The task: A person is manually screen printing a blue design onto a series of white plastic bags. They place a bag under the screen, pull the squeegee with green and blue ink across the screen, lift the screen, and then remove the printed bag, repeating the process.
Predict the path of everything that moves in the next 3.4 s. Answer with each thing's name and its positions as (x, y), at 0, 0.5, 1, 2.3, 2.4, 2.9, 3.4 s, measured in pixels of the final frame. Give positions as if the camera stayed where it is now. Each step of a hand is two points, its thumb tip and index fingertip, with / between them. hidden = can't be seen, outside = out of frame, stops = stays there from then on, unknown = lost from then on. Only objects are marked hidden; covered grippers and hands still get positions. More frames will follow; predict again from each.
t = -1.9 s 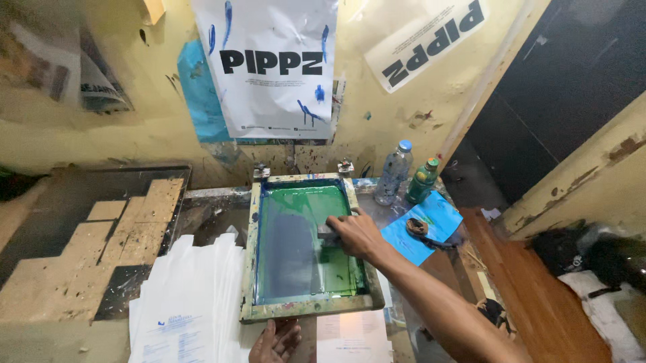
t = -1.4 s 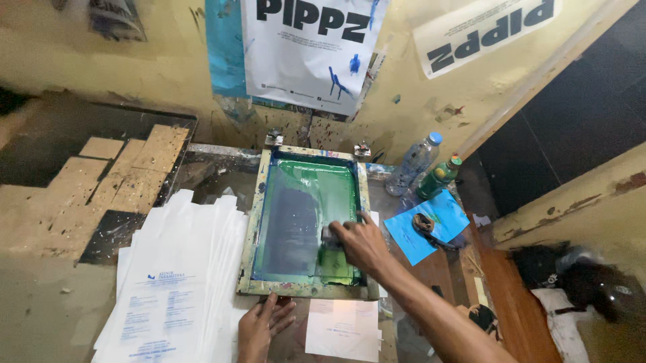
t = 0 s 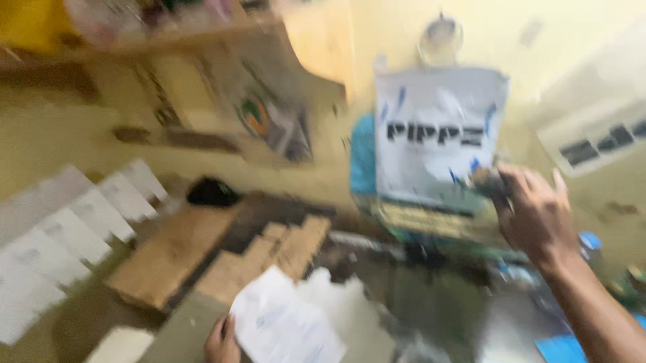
wooden squeegee: (489, 184) (495, 212) (493, 202) (496, 199) stops
white plastic bag: (286, 323) outside hidden hidden hidden hidden hidden
left hand: (241, 318)/(243, 316) outside outside outside outside outside outside
right hand: (501, 206)/(501, 183) (510, 228)/(510, 207) (501, 223)/(501, 199) (503, 221)/(501, 195) stops

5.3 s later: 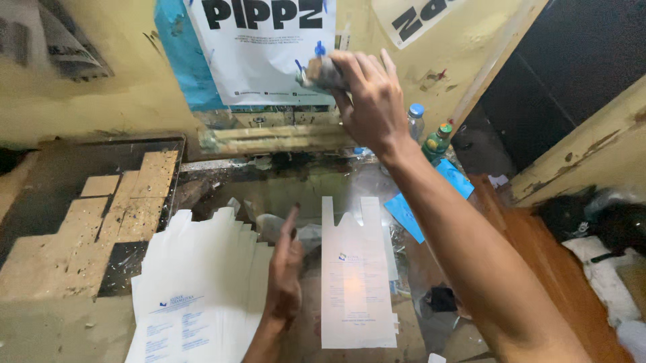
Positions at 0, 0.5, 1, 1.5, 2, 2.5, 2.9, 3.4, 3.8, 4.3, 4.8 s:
wooden squeegee: (323, 74) (333, 162) (331, 214) (339, 256) (338, 257) (346, 167) (331, 55) (334, 60) (334, 64) (324, 67) (331, 61)
hinged wooden printing screen: (278, 139) (296, 191) (308, 224) (303, 222) (300, 222) (286, 191) (286, 139) stops
white plastic bag: (356, 280) (356, 280) (356, 280) (356, 280) (356, 280) (356, 280) (352, 280) (153, 312) (34, 353) stops
white plastic bag: (187, 302) (187, 302) (187, 302) (187, 302) (187, 302) (187, 302) (187, 302) (187, 302) (170, 355) (285, 279) (356, 289)
right hand: (336, 93)/(332, 67) (342, 176)/(334, 159) (335, 226)/(332, 207) (352, 269)/(341, 249) (346, 271)/(343, 252) (356, 189)/(352, 163) (340, 82)/(338, 50) (344, 84)/(347, 51) (345, 86)/(349, 54) (333, 92)/(334, 61) (336, 87)/(339, 55)

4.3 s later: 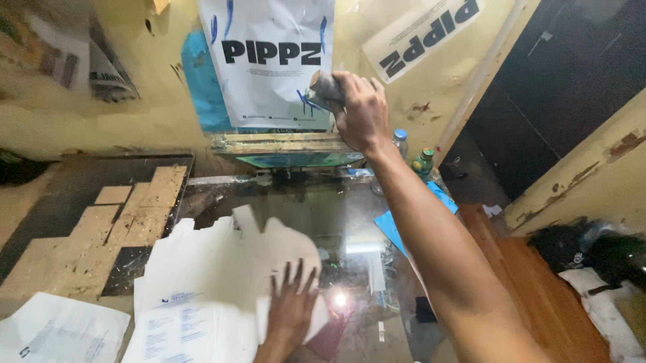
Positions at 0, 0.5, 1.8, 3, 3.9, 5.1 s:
wooden squeegee: (326, 90) (332, 85) (332, 83) (331, 146) (334, 228) (322, 85)
hinged wooden printing screen: (289, 150) (289, 150) (289, 150) (278, 183) (304, 229) (292, 144)
white plastic bag: (286, 277) (352, 288) (351, 283) (328, 287) (328, 287) (343, 278)
left hand: (318, 297)/(317, 273) (336, 299)/(329, 279) (328, 303)/(325, 272) (254, 232)/(279, 226) (290, 313)/(294, 309) (331, 248)/(327, 227)
right hand: (333, 111)/(335, 85) (336, 106)/(339, 80) (339, 105)/(340, 77) (340, 164)/(340, 142) (335, 242)/(337, 225) (331, 95)/(331, 81)

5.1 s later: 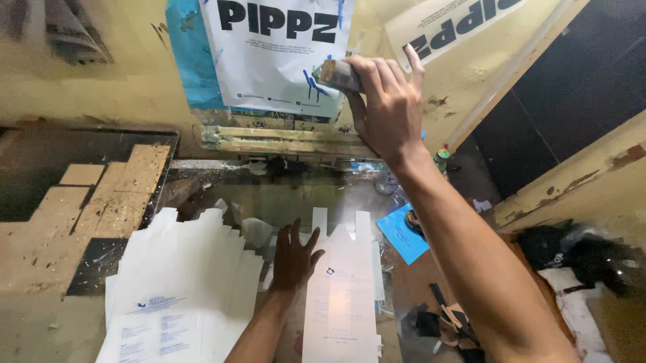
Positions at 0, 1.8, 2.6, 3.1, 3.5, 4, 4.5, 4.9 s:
wooden squeegee: (339, 76) (340, 56) (346, 59) (345, 66) (349, 65) (347, 63) (354, 66) (357, 64)
white plastic bag: (167, 299) (167, 299) (167, 299) (167, 299) (168, 324) (292, 268) (337, 276) (339, 283)
right hand: (348, 89)/(351, 71) (351, 90)/(348, 60) (356, 88)/(357, 59) (352, 89)/(354, 64) (358, 74)/(363, 59) (355, 79)/(361, 61) (361, 80)/(364, 64) (362, 77)/(363, 62)

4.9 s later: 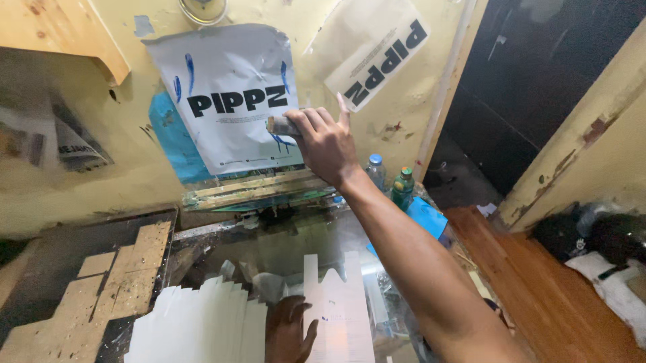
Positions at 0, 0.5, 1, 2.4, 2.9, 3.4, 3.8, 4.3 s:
wooden squeegee: (284, 126) (284, 128) (285, 127) (287, 134) (317, 212) (313, 230) (322, 268) (321, 253)
hinged wooden printing screen: (259, 192) (259, 192) (259, 192) (259, 192) (285, 242) (301, 274) (291, 273) (292, 269)
white plastic bag: (338, 318) (338, 322) (345, 329) (336, 343) stops
left hand: (318, 328)/(311, 310) (325, 350)/(318, 316) (329, 348)/(321, 315) (275, 297)/(282, 275) unknown
right hand: (291, 135)/(288, 123) (291, 137)/(288, 123) (294, 134)/(291, 120) (296, 139)/(291, 128) (328, 223)/(321, 204) (329, 245)/(315, 225) (341, 280)/(328, 262) (340, 261)/(324, 248)

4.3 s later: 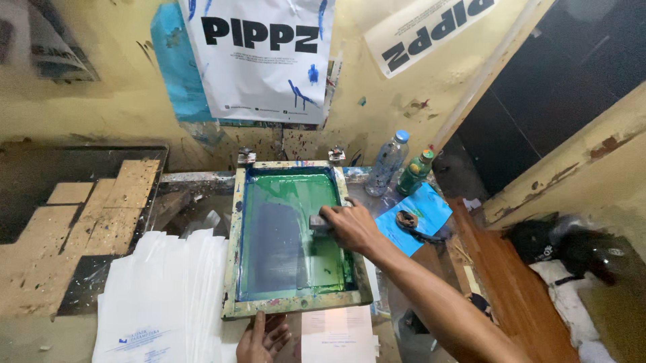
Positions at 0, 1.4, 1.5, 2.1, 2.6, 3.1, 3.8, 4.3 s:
wooden squeegee: (322, 224) (327, 73) (315, 73) (333, 87) (329, 87) (329, 86) (335, 82) (331, 87)
hinged wooden printing screen: (295, 237) (295, 153) stops
white plastic bag: (338, 331) (337, 300) (317, 296) outside outside outside hidden hidden
white plastic bag: (149, 308) (149, 308) (149, 308) (149, 308) (171, 322) (336, 301) (343, 296) (342, 295)
left hand: (259, 316)/(273, 322) (314, 261)/(317, 255) (279, 264)/(278, 258) outside/(58, 342) (199, 330)/(200, 298) (376, 319)/(365, 285) (316, 315)/(314, 282) (316, 316)/(316, 281)
right hand: (340, 234)/(326, 219) (333, 95)/(337, 66) (329, 104)/(320, 66) (346, 107)/(350, 74) (338, 110)/(338, 82) (335, 106)/(339, 80) (339, 103)/(344, 77) (341, 98)/(359, 89)

